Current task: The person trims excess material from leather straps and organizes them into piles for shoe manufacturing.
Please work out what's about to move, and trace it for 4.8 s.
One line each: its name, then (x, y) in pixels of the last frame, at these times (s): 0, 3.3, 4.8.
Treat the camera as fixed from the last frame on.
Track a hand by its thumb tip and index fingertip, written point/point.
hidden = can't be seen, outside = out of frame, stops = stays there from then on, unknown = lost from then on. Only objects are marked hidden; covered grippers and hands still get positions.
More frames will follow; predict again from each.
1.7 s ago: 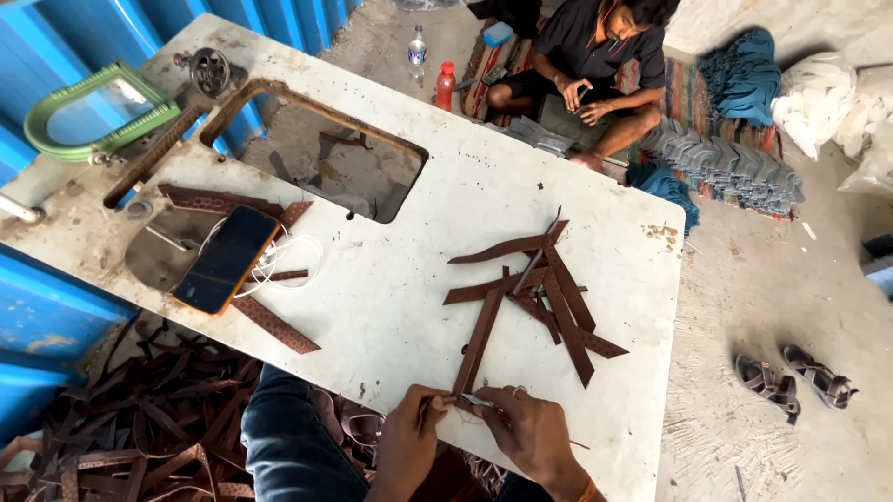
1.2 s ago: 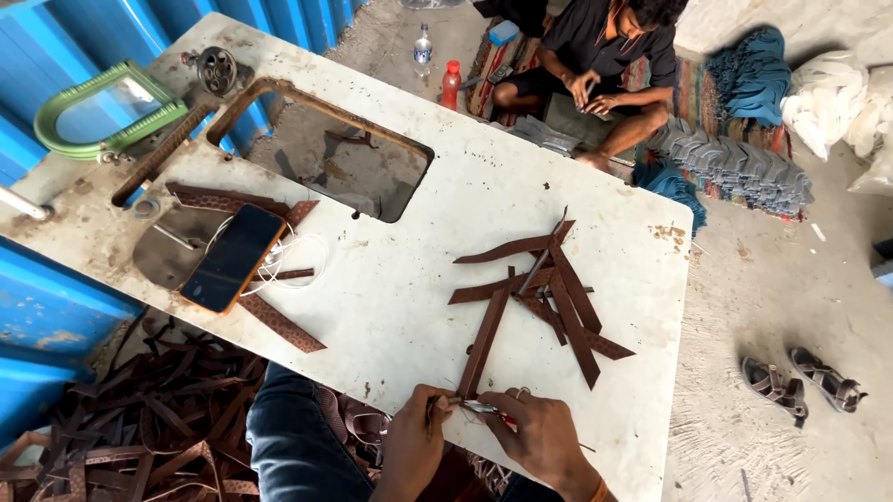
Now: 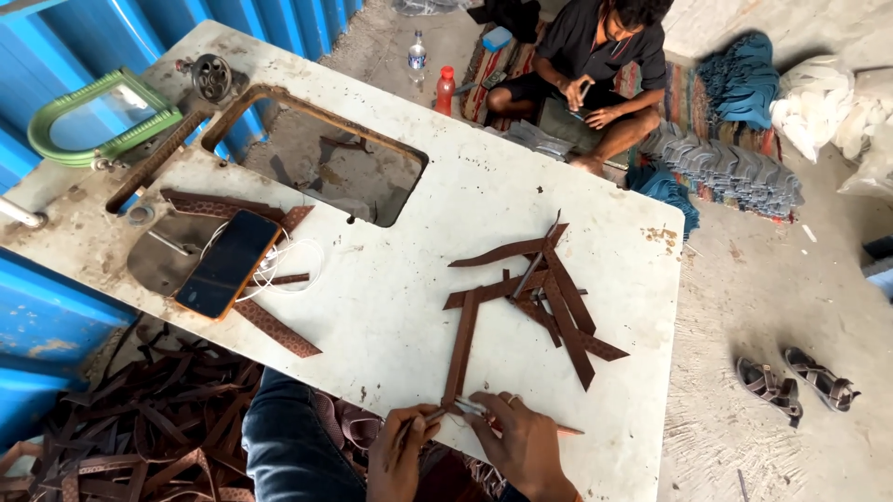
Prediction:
red-handled thread snips: (477, 411) (468, 426) (502, 382)
brown V-shaped leather strap: (541, 282) (489, 423) (455, 382)
left hand: (415, 409)/(428, 412) (471, 434)/(462, 415) (455, 400)/(445, 391)
right hand: (471, 415)/(476, 398) (524, 414)/(511, 402) (506, 392)/(498, 371)

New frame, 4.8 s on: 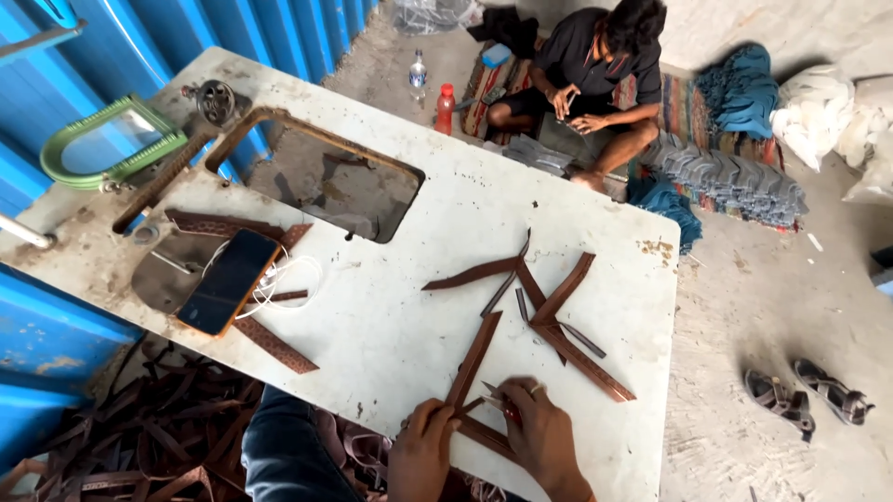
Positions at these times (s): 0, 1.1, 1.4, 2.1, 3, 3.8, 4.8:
red-handled thread snips: (505, 404) (488, 426) (484, 424) (483, 422) (482, 424) (484, 426) (474, 416)
left hand: (458, 422)/(448, 413) (456, 411)/(449, 410) (459, 412)/(451, 412) (452, 409)/(448, 411) stops
right hand: (509, 415)/(501, 393) (488, 431)/(485, 413) (489, 433)/(485, 415) (487, 433)/(485, 413) (486, 433)/(482, 416) (487, 435)/(485, 415) (476, 425)/(474, 411)

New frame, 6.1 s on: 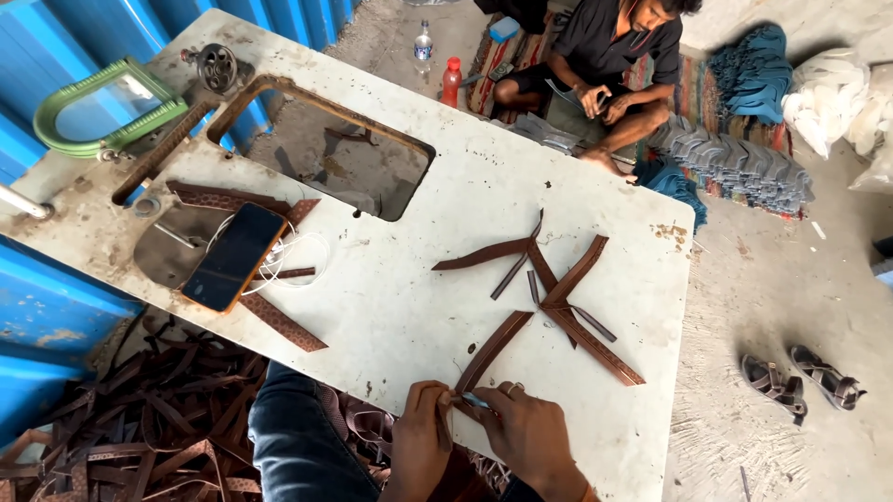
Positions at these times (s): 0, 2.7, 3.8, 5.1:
red-handled thread snips: (480, 402) (549, 389) (499, 381) (539, 400)
brown V-shaped leather strap: (551, 304) (486, 371) (477, 388) (482, 382)
left hand: (448, 397)/(445, 397) (493, 434)/(495, 424) (478, 414)/(472, 393) (469, 386)/(466, 385)
right hand: (483, 412)/(477, 392) (550, 395)/(554, 375) (494, 385)/(505, 373) (517, 399)/(524, 375)

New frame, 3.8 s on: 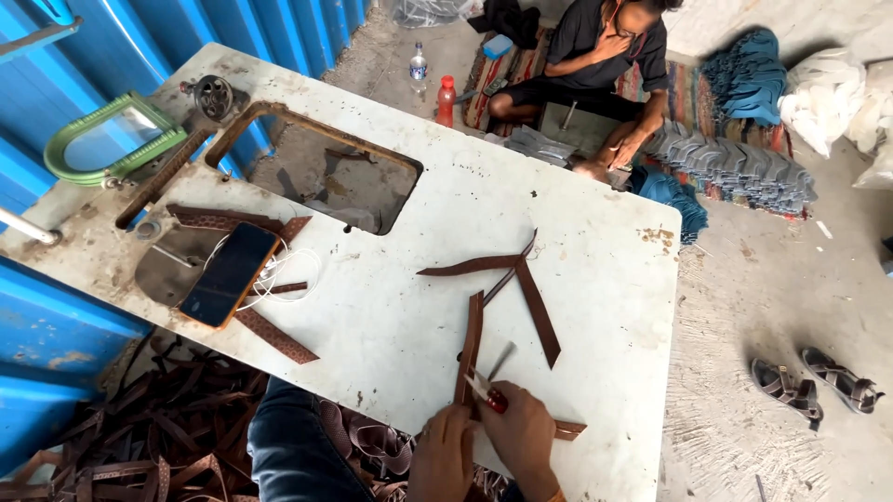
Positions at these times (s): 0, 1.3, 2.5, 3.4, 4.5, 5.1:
red-handled thread snips: (488, 395) (524, 413) (486, 405) (484, 399) (508, 415) (487, 410)
left hand: (467, 428)/(462, 407) (458, 400)/(455, 399) (458, 407)/(456, 399) (459, 413)/(457, 397) (458, 404)/(455, 406) (456, 403)/(455, 403)
right hand: (482, 399)/(494, 387) (502, 413)/(510, 388) (492, 411)/(489, 398) (489, 407)/(485, 395) (494, 422)/(500, 395) (494, 419)/(491, 402)

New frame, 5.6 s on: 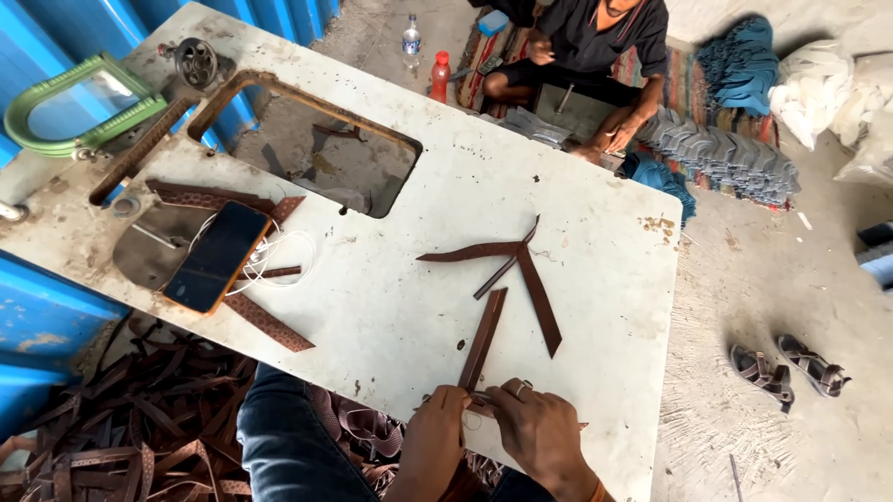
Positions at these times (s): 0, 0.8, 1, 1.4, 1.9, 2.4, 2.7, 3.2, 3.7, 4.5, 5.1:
red-handled thread snips: (484, 399) (487, 405) (486, 403) (487, 401) (486, 403) (502, 416) (503, 411) (516, 410) (495, 415) (487, 409) (498, 413)
right hand: (495, 406)/(489, 395) (498, 414)/(495, 398) (495, 414)/(494, 398) (494, 410)/(492, 392) (495, 410)/(490, 395) (503, 423)/(505, 407) (502, 422)/(505, 406) (492, 417)/(508, 384) (499, 421)/(494, 402) (498, 417)/(491, 402) (499, 423)/(493, 394)

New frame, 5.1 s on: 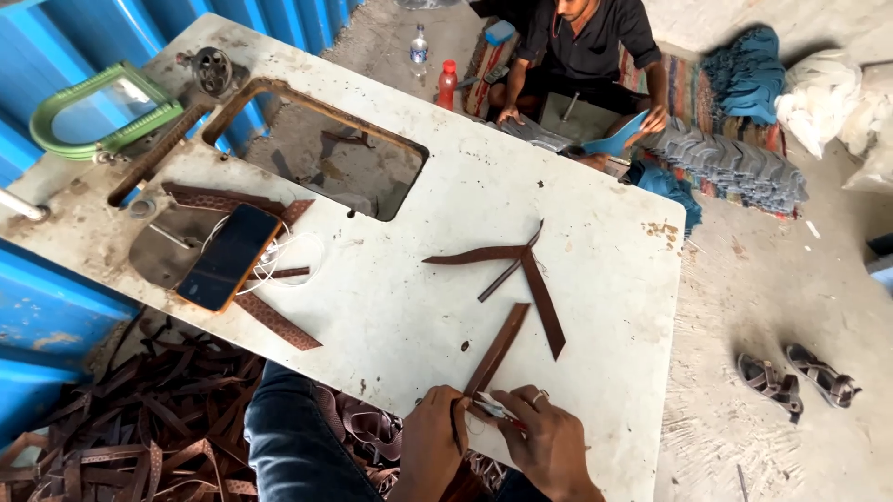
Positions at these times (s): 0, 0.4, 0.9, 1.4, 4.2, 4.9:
red-handled thread snips: (500, 411) (487, 402) (486, 408) (490, 410) (538, 427) (512, 396)
brown V-shaped leather strap: (526, 252) (526, 252) (526, 252) (526, 252) (477, 365) (477, 374)
left hand: (464, 399)/(457, 406) (462, 404)/(458, 400) (461, 404)/(458, 402) (451, 399)/(451, 397) (483, 443)/(477, 443) (488, 394)/(478, 376)
right hand: (501, 421)/(494, 393) (495, 411)/(489, 394) (493, 415)/(487, 402) (491, 418)/(487, 395) (526, 438)/(530, 406) (489, 397)/(487, 393)

